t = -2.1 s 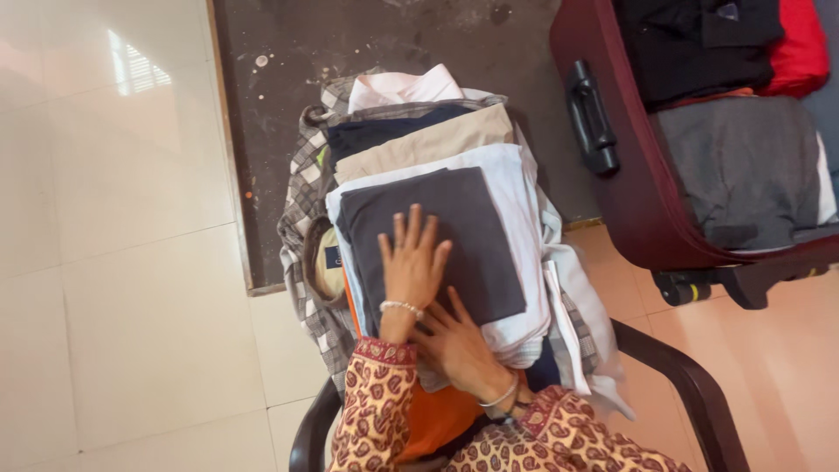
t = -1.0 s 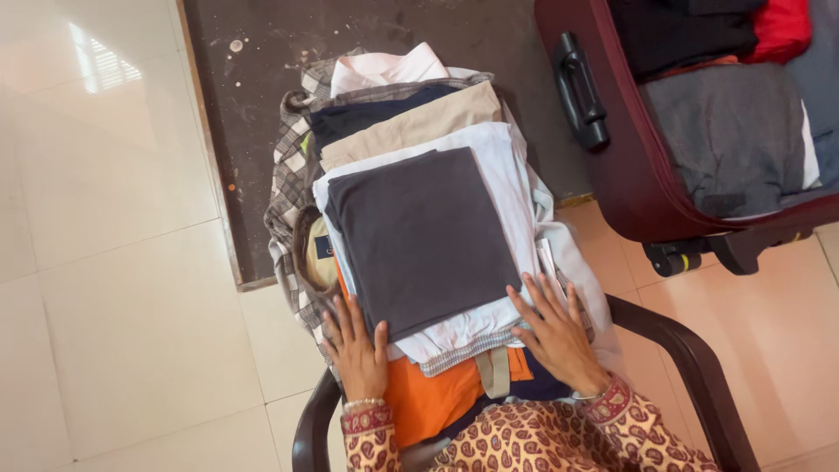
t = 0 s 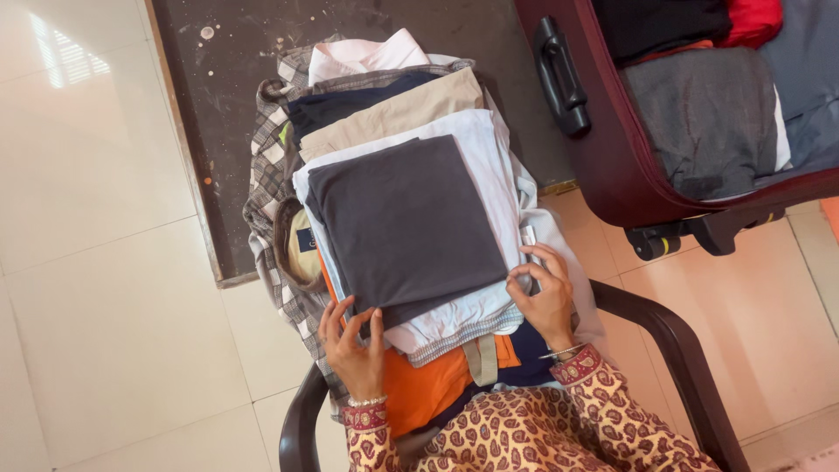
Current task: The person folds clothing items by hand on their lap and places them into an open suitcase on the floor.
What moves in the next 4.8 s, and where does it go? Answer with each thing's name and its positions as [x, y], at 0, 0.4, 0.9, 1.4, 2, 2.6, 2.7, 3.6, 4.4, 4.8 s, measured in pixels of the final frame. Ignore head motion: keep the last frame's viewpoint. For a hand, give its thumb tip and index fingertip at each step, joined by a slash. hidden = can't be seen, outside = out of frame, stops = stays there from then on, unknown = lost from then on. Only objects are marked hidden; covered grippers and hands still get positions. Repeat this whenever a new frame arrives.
dark gray T-shirt: [404, 228] [405, 227] [404, 229] [409, 240] [409, 240] [405, 240] [409, 240] [408, 254] stops
left hand: [378, 312]/[372, 311] [377, 313]/[370, 311] [379, 325]/[374, 317] [383, 323]/[372, 309] [385, 332]/[374, 312] [386, 308]/[381, 282] [382, 306]/[377, 277] [305, 300]/[333, 278] [342, 292]/[331, 277] [336, 296]/[331, 280]
right hand: [511, 280]/[514, 277] [509, 278]/[515, 279] [505, 283]/[511, 282] [508, 283]/[520, 281] [489, 243]/[499, 225] [457, 234]/[456, 206] [451, 242]/[446, 209] [442, 349]/[411, 313] [433, 341]/[442, 296] [489, 327]/[481, 310]

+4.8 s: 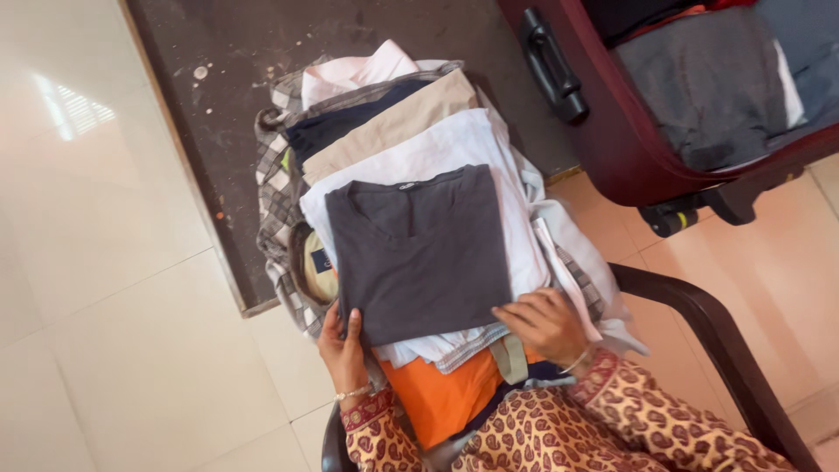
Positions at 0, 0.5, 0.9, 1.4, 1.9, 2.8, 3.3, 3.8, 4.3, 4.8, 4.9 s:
dark gray T-shirt: [419, 254] [429, 266] [425, 265] [424, 262] [464, 270] [764, 20] [704, 66] [712, 77] stops
left hand: [356, 311]/[349, 296] [358, 304]/[350, 293] [364, 303]/[349, 295] [360, 297]/[355, 290] [376, 298]/[369, 269] [695, 60]/[666, 18] [645, 112]/[639, 94] [709, 154]/[673, 165] [582, 257]/[592, 227] [465, 329]/[459, 311] [458, 321]/[451, 308]
right hand: [510, 320]/[500, 305] [505, 284]/[518, 248] [491, 279]/[507, 255] [479, 285]/[480, 253] [525, 256]/[513, 219] [835, 17]/outside [761, 103]/[788, 54] [687, 155]/[689, 58] [710, 118]/[719, 49] [530, 327]/[496, 282] [520, 302]/[502, 279]

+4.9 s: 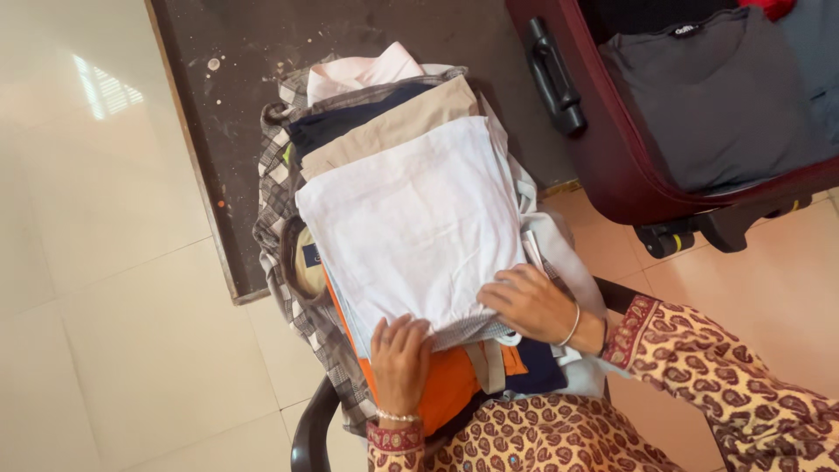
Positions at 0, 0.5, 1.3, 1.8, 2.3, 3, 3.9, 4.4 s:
white drawstring pants: [412, 233] [408, 235] [410, 251] [399, 195] [402, 201] [402, 201] [395, 183] [403, 191]
left hand: [436, 332]/[428, 319] [450, 371]/[418, 321] [436, 347]/[430, 327] [423, 366]/[422, 356] [398, 352]/[391, 340] [400, 380]/[378, 334] [335, 269]/[323, 260] [361, 337]/[338, 309]
right hand: [496, 318]/[479, 295] [478, 274]/[447, 244] [479, 323]/[450, 294] [397, 27]/outside [461, 260]/[452, 220] [506, 330]/[484, 300] [529, 220]/[517, 198] [509, 283]/[510, 259]

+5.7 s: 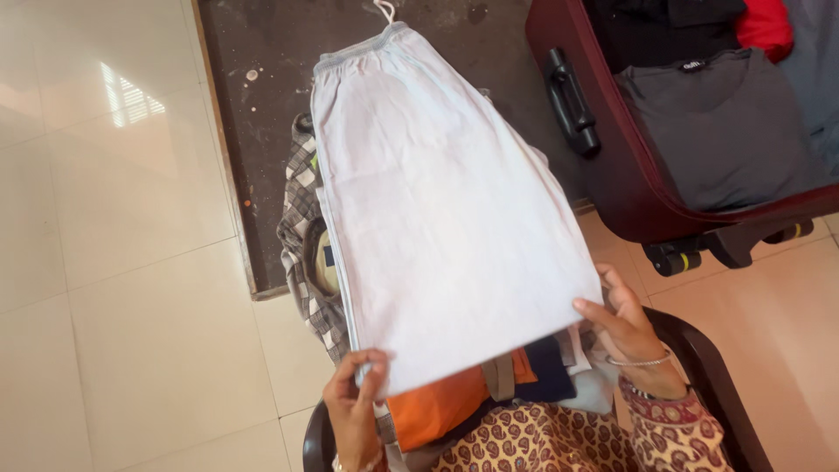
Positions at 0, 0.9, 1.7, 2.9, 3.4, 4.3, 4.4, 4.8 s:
white drawstring pants: [446, 229] [442, 236] [465, 278] [438, 216] [438, 216] [441, 227] [441, 225] [440, 244]
left hand: [380, 369]/[382, 359] [386, 415]/[404, 387] [362, 396]/[354, 383] [418, 192]/[400, 157] [416, 341]/[360, 314] [376, 333]/[358, 331] [373, 333]/[358, 328] [390, 354]/[378, 349]
right hand: [575, 300]/[577, 262] [567, 356]/[549, 335] [628, 324]/[613, 294] [436, 186]/[434, 147] [543, 307]/[559, 254] [559, 271]/[563, 261] [561, 271]/[564, 260] [565, 283]/[565, 272]

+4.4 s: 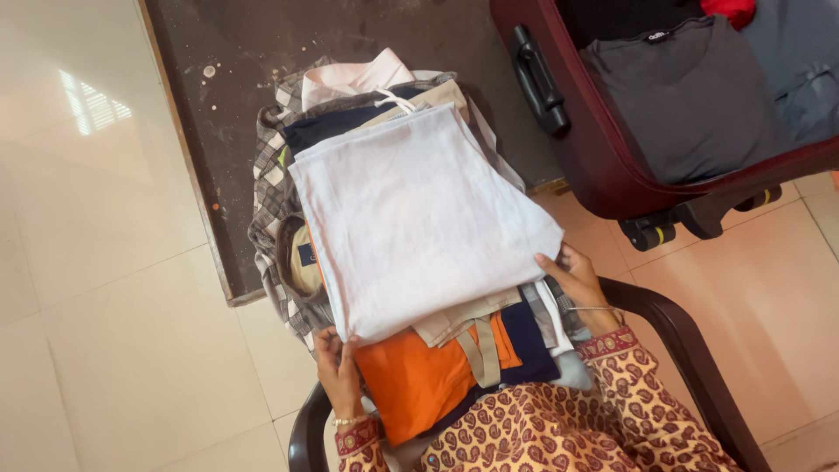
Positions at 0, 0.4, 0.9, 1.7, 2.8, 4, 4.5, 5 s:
white drawstring pants: [414, 220] [414, 239] [424, 244] [412, 235] [406, 203] stops
left hand: [353, 333]/[337, 329] [371, 352]/[359, 348] [370, 346]/[350, 336] [338, 231]/[308, 225] [389, 193]/[360, 159] [370, 175]/[358, 148] [375, 169]/[351, 144] [370, 172]/[353, 150]
right hand: [536, 258]/[539, 247] [541, 270]/[542, 259] [549, 283]/[552, 264] [453, 166]/[469, 140] [387, 184]/[378, 145] [395, 163]/[384, 132] [419, 153]/[423, 115] [360, 311]/[357, 256]

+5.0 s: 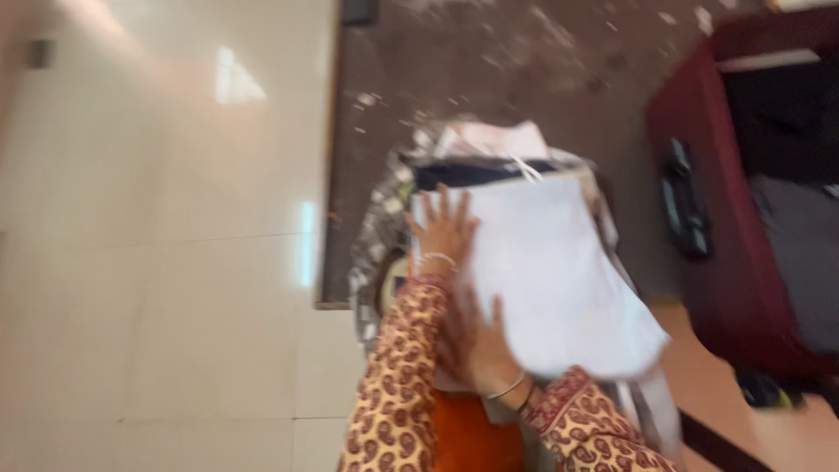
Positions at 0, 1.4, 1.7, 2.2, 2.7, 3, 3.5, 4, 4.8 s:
left hand: [475, 221]/[464, 194] [481, 329]/[465, 289] [481, 329]/[468, 289] [481, 328]/[468, 288] [481, 325]/[467, 287] [481, 324]/[468, 287] [482, 327]/[468, 288] [481, 329]/[468, 288] [461, 378]/[461, 341]
right hand: [433, 359]/[443, 301] [604, 370]/[632, 328] [624, 363]/[628, 357] [632, 364]/[635, 359] [627, 357]/[632, 352] [628, 366]/[631, 364] [527, 374]/[543, 321] [605, 354]/[637, 318] [536, 389]/[553, 335]

